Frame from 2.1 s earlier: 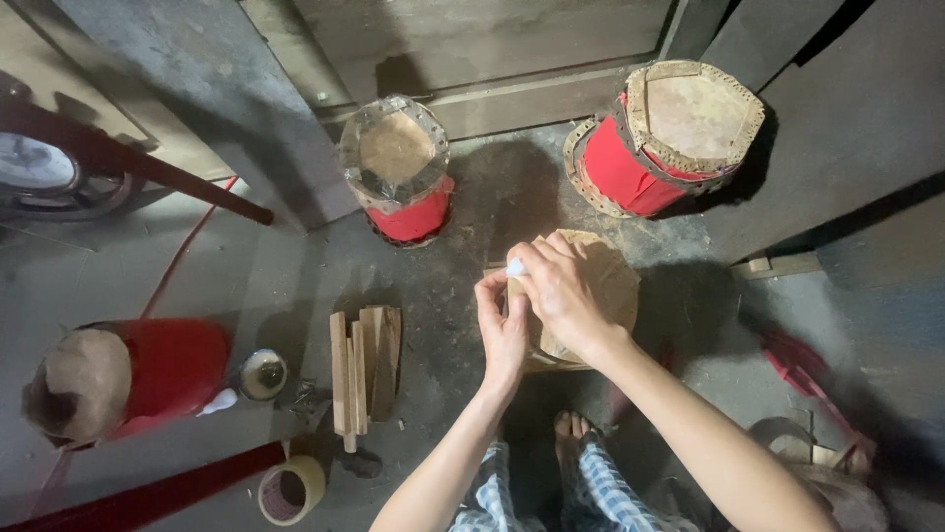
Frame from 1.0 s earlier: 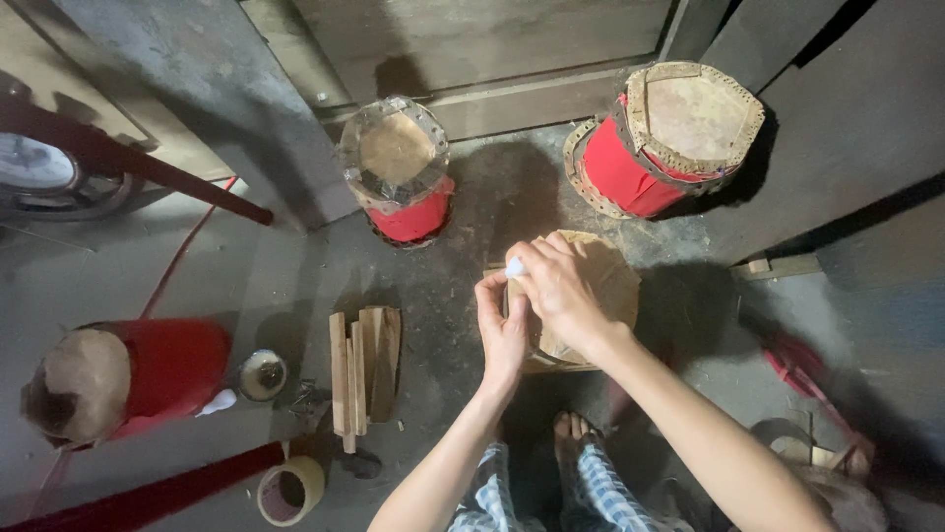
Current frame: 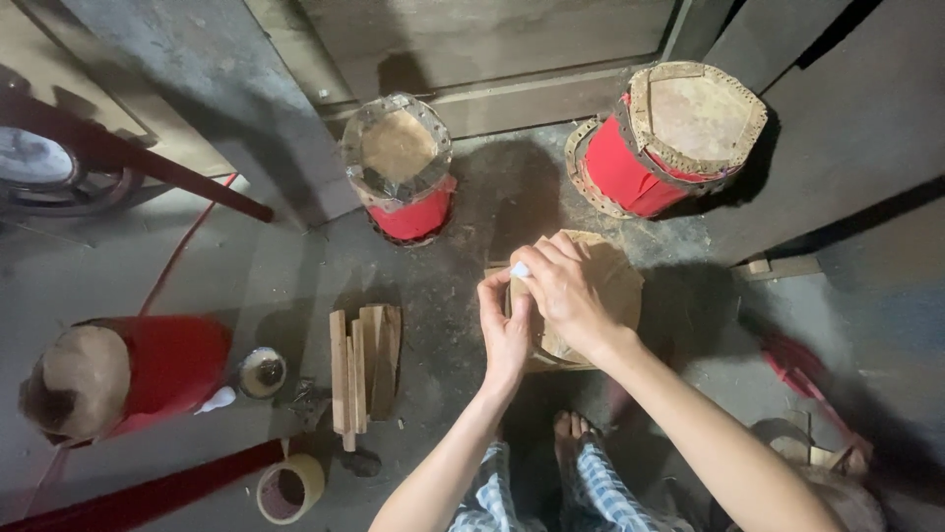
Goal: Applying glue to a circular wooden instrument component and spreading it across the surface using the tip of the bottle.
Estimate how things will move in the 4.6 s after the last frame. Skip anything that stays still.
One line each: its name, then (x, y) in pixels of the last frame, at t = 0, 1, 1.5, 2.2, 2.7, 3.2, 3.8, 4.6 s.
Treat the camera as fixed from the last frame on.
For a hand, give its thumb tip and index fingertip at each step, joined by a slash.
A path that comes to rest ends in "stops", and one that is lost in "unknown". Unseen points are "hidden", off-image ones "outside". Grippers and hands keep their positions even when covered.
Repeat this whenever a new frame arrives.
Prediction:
left hand: (528, 292)/(513, 276) (529, 293)/(513, 276) (528, 292)/(513, 276) (532, 287)/(517, 260) (531, 282)/(518, 254) (532, 283)/(524, 253) stops

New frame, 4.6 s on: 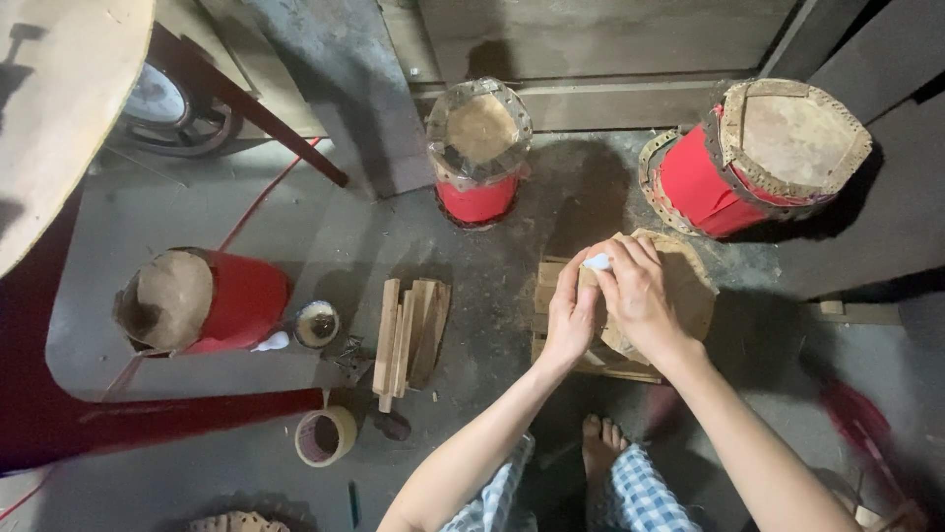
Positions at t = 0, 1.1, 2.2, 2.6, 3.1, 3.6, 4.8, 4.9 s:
small white glue bottle: (598, 262) (598, 264) (599, 263) (600, 263) (601, 265) (604, 265) (626, 278) (630, 281)
right hand: (592, 270)/(588, 258) (593, 270)/(589, 260) (591, 272)/(593, 257) (593, 272)/(592, 258) (595, 271)/(595, 260) (595, 272)/(594, 259) (605, 282)/(611, 270) (605, 288)/(611, 275)

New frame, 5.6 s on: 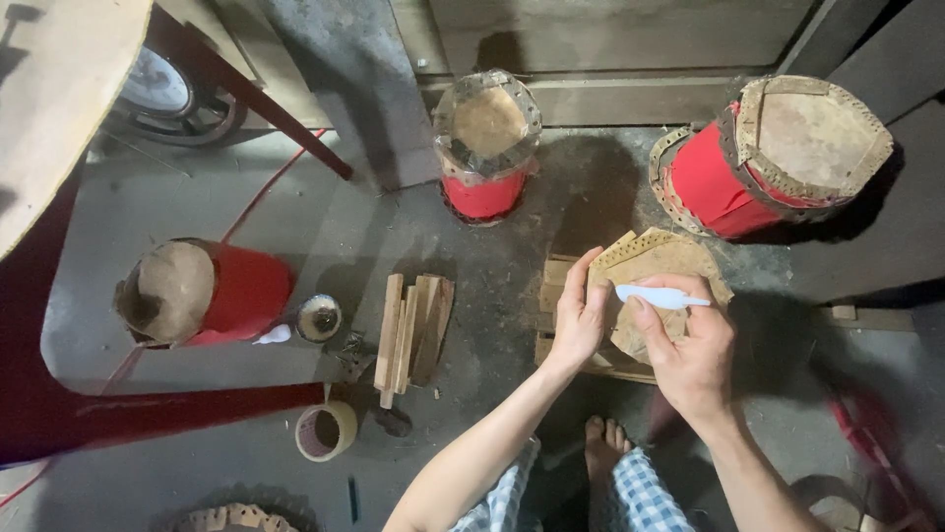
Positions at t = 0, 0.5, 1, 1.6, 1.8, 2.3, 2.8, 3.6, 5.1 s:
small white glue bottle: (660, 297) (655, 298) (651, 300) (650, 301) (653, 298) (765, 302) (853, 408) (839, 450) (807, 432)
right hand: (631, 301)/(641, 289) (628, 304)/(637, 289) (624, 306)/(635, 290) (623, 307)/(634, 292) (629, 303)/(638, 288) (735, 313)/(764, 281) (835, 408)/(849, 394) (836, 451)/(822, 456) (789, 425)/(793, 422)

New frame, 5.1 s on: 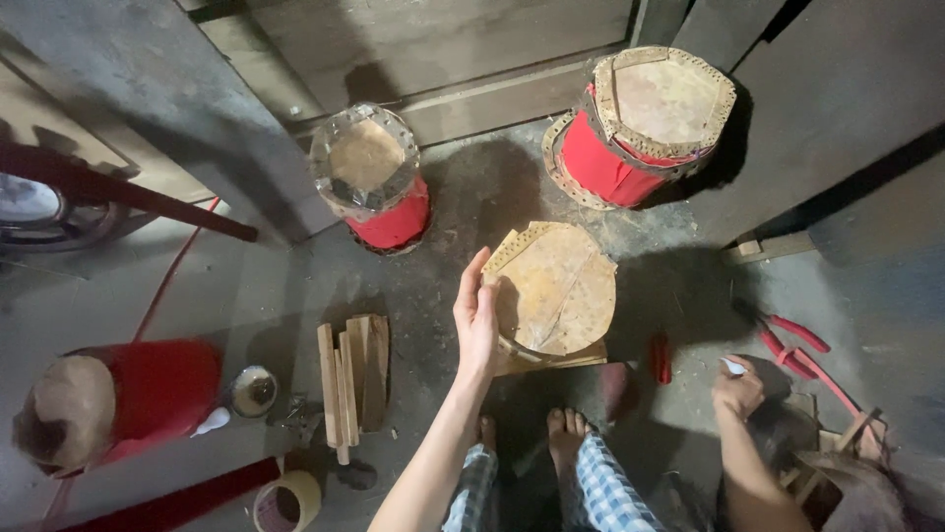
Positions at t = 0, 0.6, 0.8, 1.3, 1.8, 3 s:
left hand: (495, 285)/(487, 253) (499, 280)/(488, 257) (494, 277)/(489, 258) (490, 277)/(475, 254) (475, 286)/(464, 253) (474, 269)/(493, 244)
right hand: (728, 362)/(730, 359) (731, 365)/(736, 364) (731, 367)/(737, 368) (728, 366)/(747, 364) (752, 403)/(794, 396) (601, 267)/(616, 265)

